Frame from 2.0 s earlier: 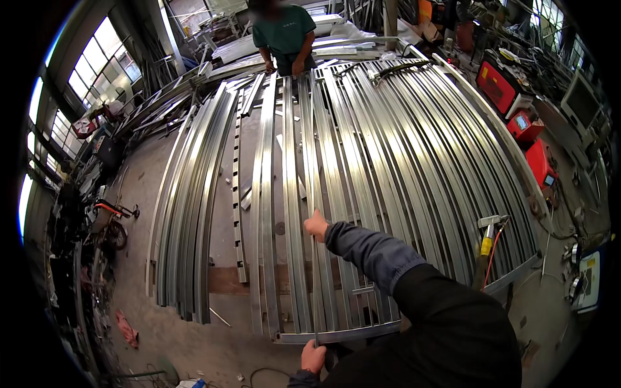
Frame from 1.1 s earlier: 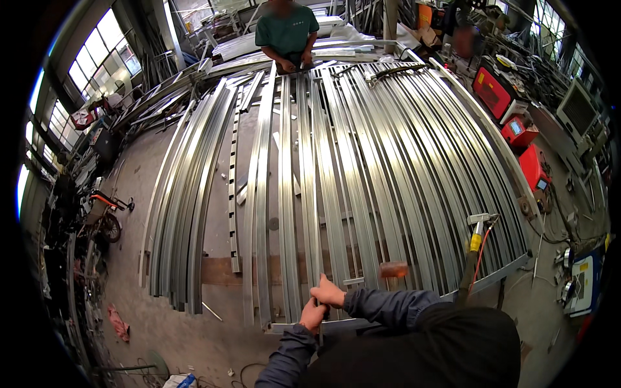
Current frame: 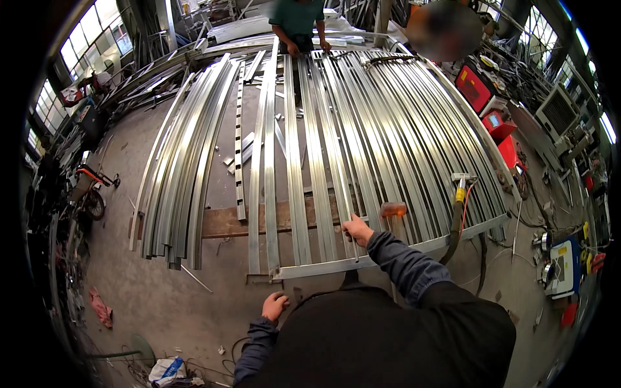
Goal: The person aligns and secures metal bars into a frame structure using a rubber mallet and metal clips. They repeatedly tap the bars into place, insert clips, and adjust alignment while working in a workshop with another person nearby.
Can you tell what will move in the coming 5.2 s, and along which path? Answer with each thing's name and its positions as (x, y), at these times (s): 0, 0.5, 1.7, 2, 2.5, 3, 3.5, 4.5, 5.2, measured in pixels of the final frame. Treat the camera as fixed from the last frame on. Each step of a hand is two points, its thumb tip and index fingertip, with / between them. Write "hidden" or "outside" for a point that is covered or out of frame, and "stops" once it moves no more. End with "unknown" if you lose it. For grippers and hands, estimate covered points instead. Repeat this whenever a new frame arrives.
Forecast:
orange rubber mallet with wooden handle: (394, 216) (394, 216) (394, 216) (394, 216) (394, 216) (394, 216) (394, 216) (394, 222) (345, 255)
long thin metal bar: (336, 155) (343, 160) (331, 162) (344, 156) (346, 158) (347, 160) (358, 162) (355, 178) (355, 178)
left hand: (285, 297)/(285, 293) (282, 313)/(279, 311) (326, 264)/(316, 247) (325, 264)/(315, 248) (325, 263)/(314, 248) (328, 259)/(313, 247) (327, 258)/(312, 245) (325, 258)/(311, 244) (305, 249)/(312, 241)
right hand: (343, 227)/(347, 214) (348, 227)/(353, 218) (337, 231)/(343, 229) (357, 225)/(362, 225) (352, 225)/(356, 226) (359, 218)/(364, 221) (367, 223)/(373, 223) (390, 231)/(400, 227) (345, 260)/(342, 268)

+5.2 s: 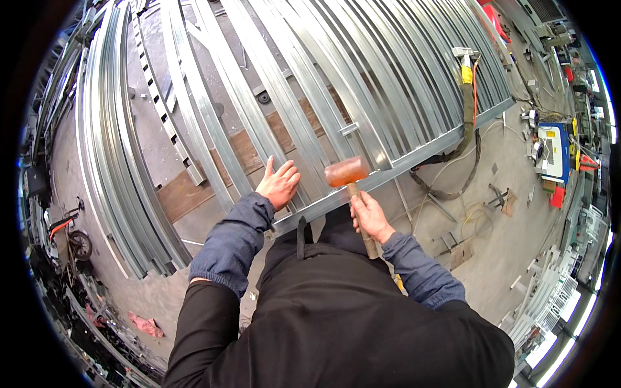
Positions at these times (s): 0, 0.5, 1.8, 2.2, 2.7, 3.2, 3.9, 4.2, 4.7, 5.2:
orange rubber mallet with wooden handle: (351, 186) (386, 183) (373, 174) (357, 173) (304, 239) (346, 193) (393, 178) (364, 176) (417, 169) (418, 176)
left hand: (294, 188)/(298, 174) (282, 173)/(291, 166) (277, 173)/(283, 165) (271, 175)/(283, 153) (273, 160)/(281, 133) (289, 161)/(306, 145) (286, 160)/(303, 147) (286, 159)/(302, 148) (286, 159)/(297, 149) (287, 157)/(297, 150)
right hand: (354, 196)/(351, 203) (366, 195)/(358, 196) (362, 191)/(355, 197) (354, 191)/(349, 198) (320, 239)/(317, 238) (351, 201)/(351, 207) (372, 205)/(369, 203) (362, 199)/(362, 207) (399, 189)/(389, 193) (392, 201)/(381, 200)

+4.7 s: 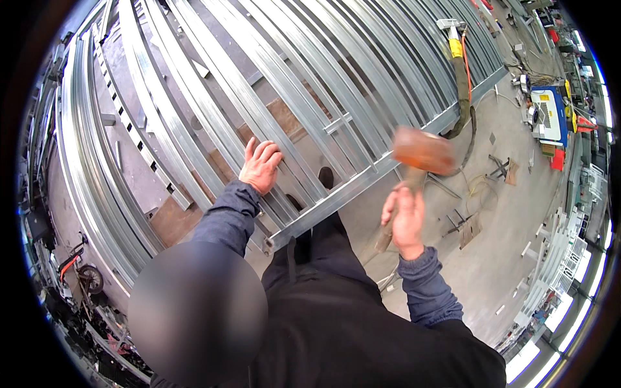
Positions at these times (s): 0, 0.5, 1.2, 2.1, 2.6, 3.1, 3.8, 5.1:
orange rubber mallet with wooden handle: (417, 167) (419, 176) (363, 178) (382, 185) (413, 124) (392, 80) (392, 80) (387, 74)
second long thin metal bar: (291, 89) (291, 89) (291, 89) (291, 89) (302, 51) (304, 42) (251, 60) (267, 94)
left hand: (272, 169)/(282, 157) (273, 167)/(283, 158) (275, 165)/(278, 159) (275, 164)/(278, 160) (372, 155)/(338, 157) (343, 178)/(324, 176) (328, 184)/(322, 186) (353, 177)/(335, 179)
right hand: (399, 192)/(389, 197) (393, 207)/(380, 207) (361, 207)/(359, 208) (374, 209)/(376, 213) (407, 147)/(412, 144) (394, 99)/(394, 101) (396, 96)/(401, 83) (345, 123)/(333, 116)

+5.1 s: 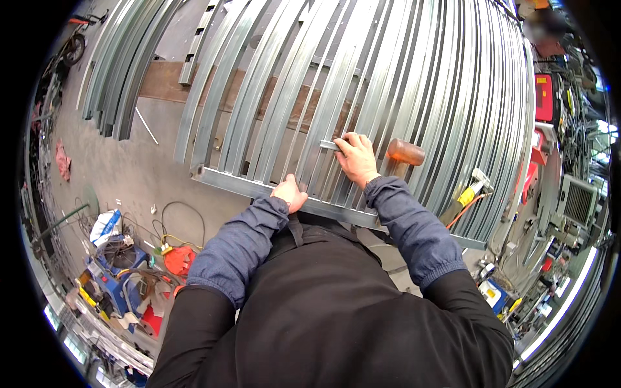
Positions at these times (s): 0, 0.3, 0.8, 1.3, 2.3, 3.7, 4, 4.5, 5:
short square metal tube spacer: (332, 145) (332, 145) (332, 144) (332, 145) (323, 132) (301, 138) stops
left hand: (303, 194)/(290, 182) (302, 195)/(291, 185) (303, 196)/(292, 185) (299, 191)/(293, 184) (301, 191)/(294, 178) (308, 184)/(288, 161) stops
right hand: (338, 154)/(337, 141) (339, 154)/(337, 141) (338, 154)/(337, 139) (337, 154)/(337, 142) (329, 142)/(328, 128) (308, 146)/(307, 134) stops

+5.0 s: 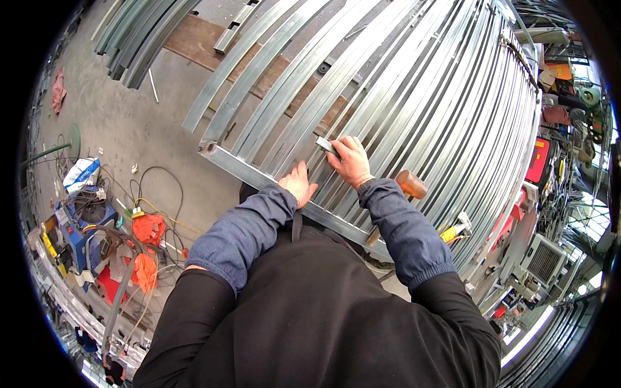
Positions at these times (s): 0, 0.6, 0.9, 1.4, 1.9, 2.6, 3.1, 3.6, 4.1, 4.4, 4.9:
short square metal tube spacer: (327, 145) (342, 143) (325, 138) (319, 141) stops
left hand: (314, 187)/(300, 164) (315, 187)/(299, 161) (312, 187)/(303, 158) (289, 178)/(269, 146) (286, 176)/(268, 145) (290, 175)/(270, 144) (291, 176)/(270, 144) (296, 184)/(273, 146) (296, 189)/(273, 146) stops
right hand: (330, 155)/(332, 143) (343, 154)/(346, 142) (329, 147)/(331, 134) (323, 151)/(324, 139) (321, 147)/(322, 135) stops

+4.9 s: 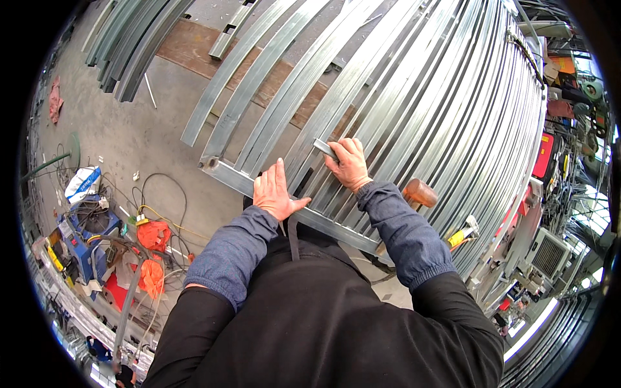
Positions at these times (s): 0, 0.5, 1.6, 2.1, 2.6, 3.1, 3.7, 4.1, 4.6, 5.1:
short square metal tube spacer: (325, 148) (358, 160) (337, 158) (333, 159) (334, 159) (334, 158) (337, 157) (385, 171) (366, 176) (353, 179)
right hand: (329, 157)/(329, 146) (356, 170)/(361, 157) (341, 168)/(343, 154) (336, 170)/(338, 154) (336, 167)/(338, 154) (335, 167)/(339, 154) (340, 167)/(344, 155) (381, 180)/(387, 172) (367, 185)/(372, 174) (352, 191)/(360, 177)

